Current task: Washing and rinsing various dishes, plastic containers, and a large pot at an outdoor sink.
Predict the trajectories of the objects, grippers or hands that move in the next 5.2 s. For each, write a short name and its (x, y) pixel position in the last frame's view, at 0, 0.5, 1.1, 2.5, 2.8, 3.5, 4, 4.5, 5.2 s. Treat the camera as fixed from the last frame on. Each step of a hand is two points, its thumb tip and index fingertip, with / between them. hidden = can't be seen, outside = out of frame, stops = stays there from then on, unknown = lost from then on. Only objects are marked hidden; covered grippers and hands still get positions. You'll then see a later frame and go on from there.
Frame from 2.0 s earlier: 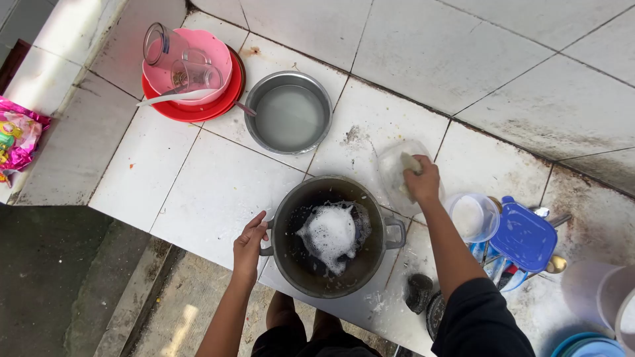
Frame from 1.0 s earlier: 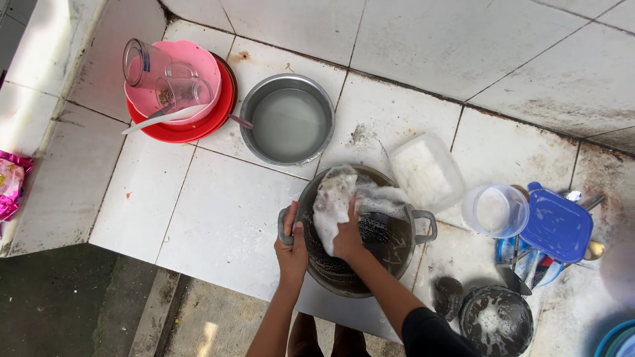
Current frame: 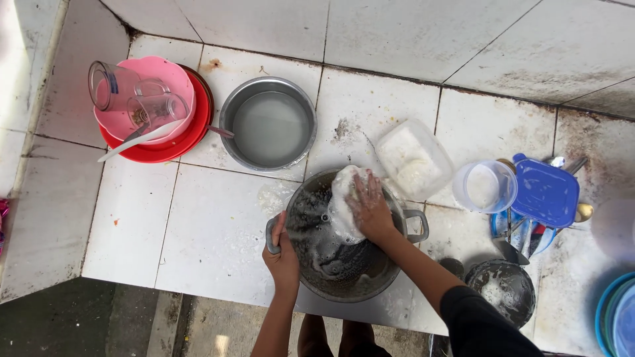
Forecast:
large dark two-handled pot: (346, 234) (342, 242) (349, 237) (350, 231) (352, 235) (334, 239) (338, 238) (343, 246) (340, 250)
yellow-green sponge: (349, 196) (336, 176) (317, 210) (309, 226) (341, 192) (346, 213) (340, 202) (347, 225) (383, 117)
left hand: (282, 230)/(281, 211) (283, 232)/(290, 215) (286, 219)/(290, 202) (296, 233)/(294, 196) (299, 233)/(300, 196) (281, 247)/(277, 207) (286, 245)/(281, 204) (290, 245)/(285, 206) (273, 261)/(281, 253)
right hand: (354, 210)/(347, 194) (323, 178)/(326, 162) (310, 211)/(311, 182) (303, 247)/(296, 221) (317, 216)/(324, 185) (328, 232)/(324, 212) (314, 221)/(316, 197) (336, 219)/(340, 222) (404, 158)/(403, 154)

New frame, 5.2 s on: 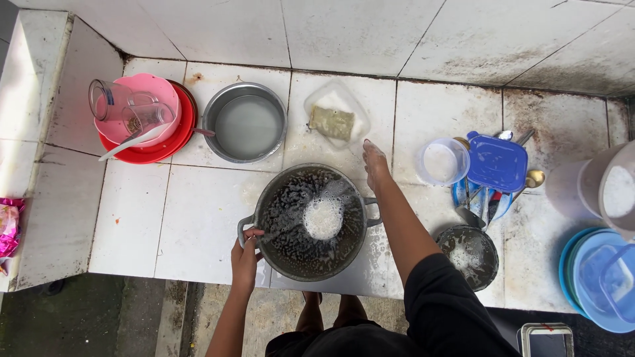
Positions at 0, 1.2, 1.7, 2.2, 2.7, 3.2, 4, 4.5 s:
large dark two-handled pot: (311, 222) (384, 152) stops
grey plastic bowl: (609, 186) (609, 186) (609, 186) (609, 186) (609, 186) outside (621, 121) outside
translucent lilac round container: (568, 191) (568, 191) (568, 191) (568, 191) (568, 191) (568, 191) (568, 191) (607, 192)
black stone mortar: (466, 258) (466, 258) (466, 258) (466, 258) (466, 258) (466, 258) (466, 258) (436, 256)
left hand: (254, 240)/(262, 233) (438, 171)/(444, 153) outside (607, 150)/(608, 129) (606, 124)/(619, 129) outside (458, 213)/(459, 205) (428, 248)/(388, 250)

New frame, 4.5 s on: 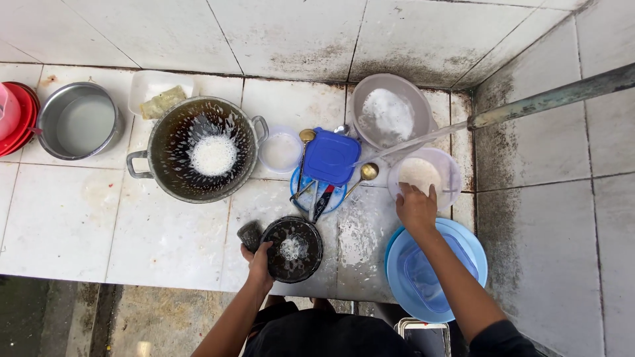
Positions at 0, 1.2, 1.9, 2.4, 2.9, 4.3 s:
large dark two-handled pot: (202, 150) (202, 150) (202, 150) (202, 150) (202, 150) (231, 117)
translucent blue square container: (435, 272) (484, 204) (452, 174) stops
black stone mortar: (292, 249) (342, 217) (338, 213) stops
dark stone pestle: (249, 235) (249, 235) (249, 235) (249, 235) (276, 193) (330, 213)
light blue plastic plate: (437, 271) (437, 271) (443, 275) (370, 158) (372, 137) (372, 148)
left hand: (272, 239)/(243, 243) (378, 243)/(372, 235) (395, 266)/(396, 259) (324, 183)/(321, 162) (277, 206)/(284, 182) (236, 158)/(233, 158)
right hand: (399, 197)/(401, 184) (453, 234)/(454, 226) (428, 243)/(440, 225) (413, 194)/(428, 174) (401, 178)/(420, 156) (403, 190)/(416, 167)

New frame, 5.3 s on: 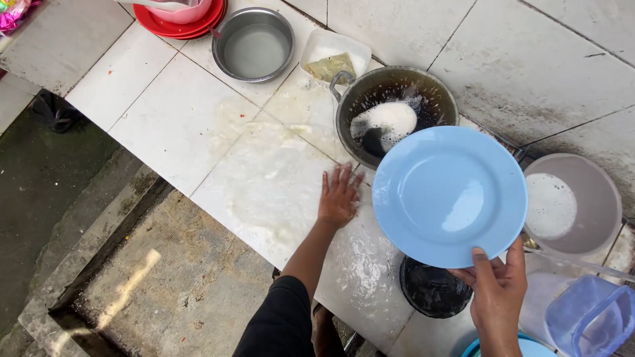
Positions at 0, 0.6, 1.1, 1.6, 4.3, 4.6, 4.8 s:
light blue plastic plate: (449, 196) (544, 244) (547, 244) (521, 249) hidden (504, 212) (515, 230)
left hand: (358, 193)/(360, 170) (319, 243)/(306, 219) (284, 214)/(272, 194) (368, 293)/(372, 265) (229, 117)/(220, 101) (185, 171)/(160, 169) (265, 207)/(249, 186)
right hand: (477, 255)/(504, 220) (543, 305)/(563, 289) (546, 309)/(564, 291) (530, 311)/(553, 293) unknown

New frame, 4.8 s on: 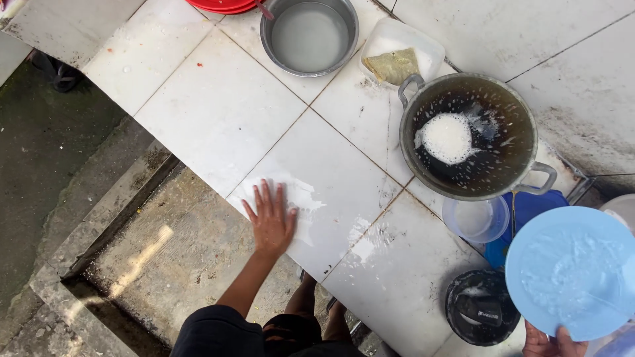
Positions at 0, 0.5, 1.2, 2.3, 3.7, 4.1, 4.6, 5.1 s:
light blue plastic plate: (573, 274) (511, 271) (579, 317) (574, 317) outside outside outside outside
left hand: (294, 207)/(277, 182) (410, 261)/(414, 239) (264, 230)/(246, 208) (519, 287)/(502, 277) outside outside (564, 315)/(542, 277) outside
right hand: (557, 332)/(587, 301) (529, 325)/(548, 300) outside (610, 299)/outside outside outside outside outside

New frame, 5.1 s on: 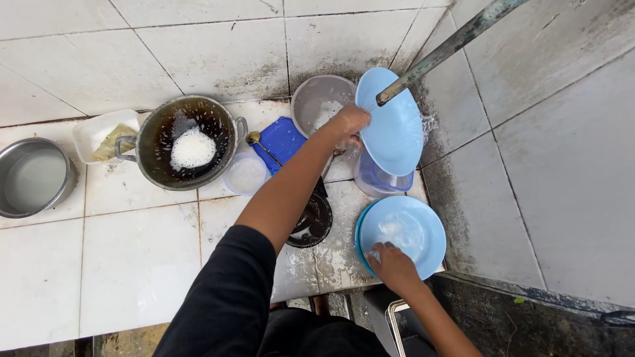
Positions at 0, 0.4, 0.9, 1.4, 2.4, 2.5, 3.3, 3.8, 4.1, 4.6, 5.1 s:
light blue plastic plate: (389, 121) (332, 124) (169, 240) (151, 256) (130, 261) stops
light blue plastic plate: (403, 237) (405, 240) (411, 236) (408, 194) (360, 131) (338, 146) (340, 146) (335, 151) (318, 149) (323, 119) (383, 121)
left hand: (374, 128)/(369, 123) (303, 126)/(313, 106) (140, 267)/(143, 264) (137, 288)/(141, 290) (338, 174)/(342, 132) (321, 176)/(312, 136) (290, 151)/(311, 156) (285, 157)/(304, 161) (267, 155)/(286, 158) (301, 123)/(290, 99) (382, 128)/(409, 107)
right hand: (368, 254)/(374, 252) (394, 282)/(391, 264) (404, 279)/(388, 248) (423, 173)/(419, 157) (390, 96)/(386, 104) (383, 90)/(369, 101) (331, 140)/(346, 113) (313, 144)/(317, 112) (330, 170)/(324, 145) (359, 247)/(359, 230) (397, 284)/(390, 263)

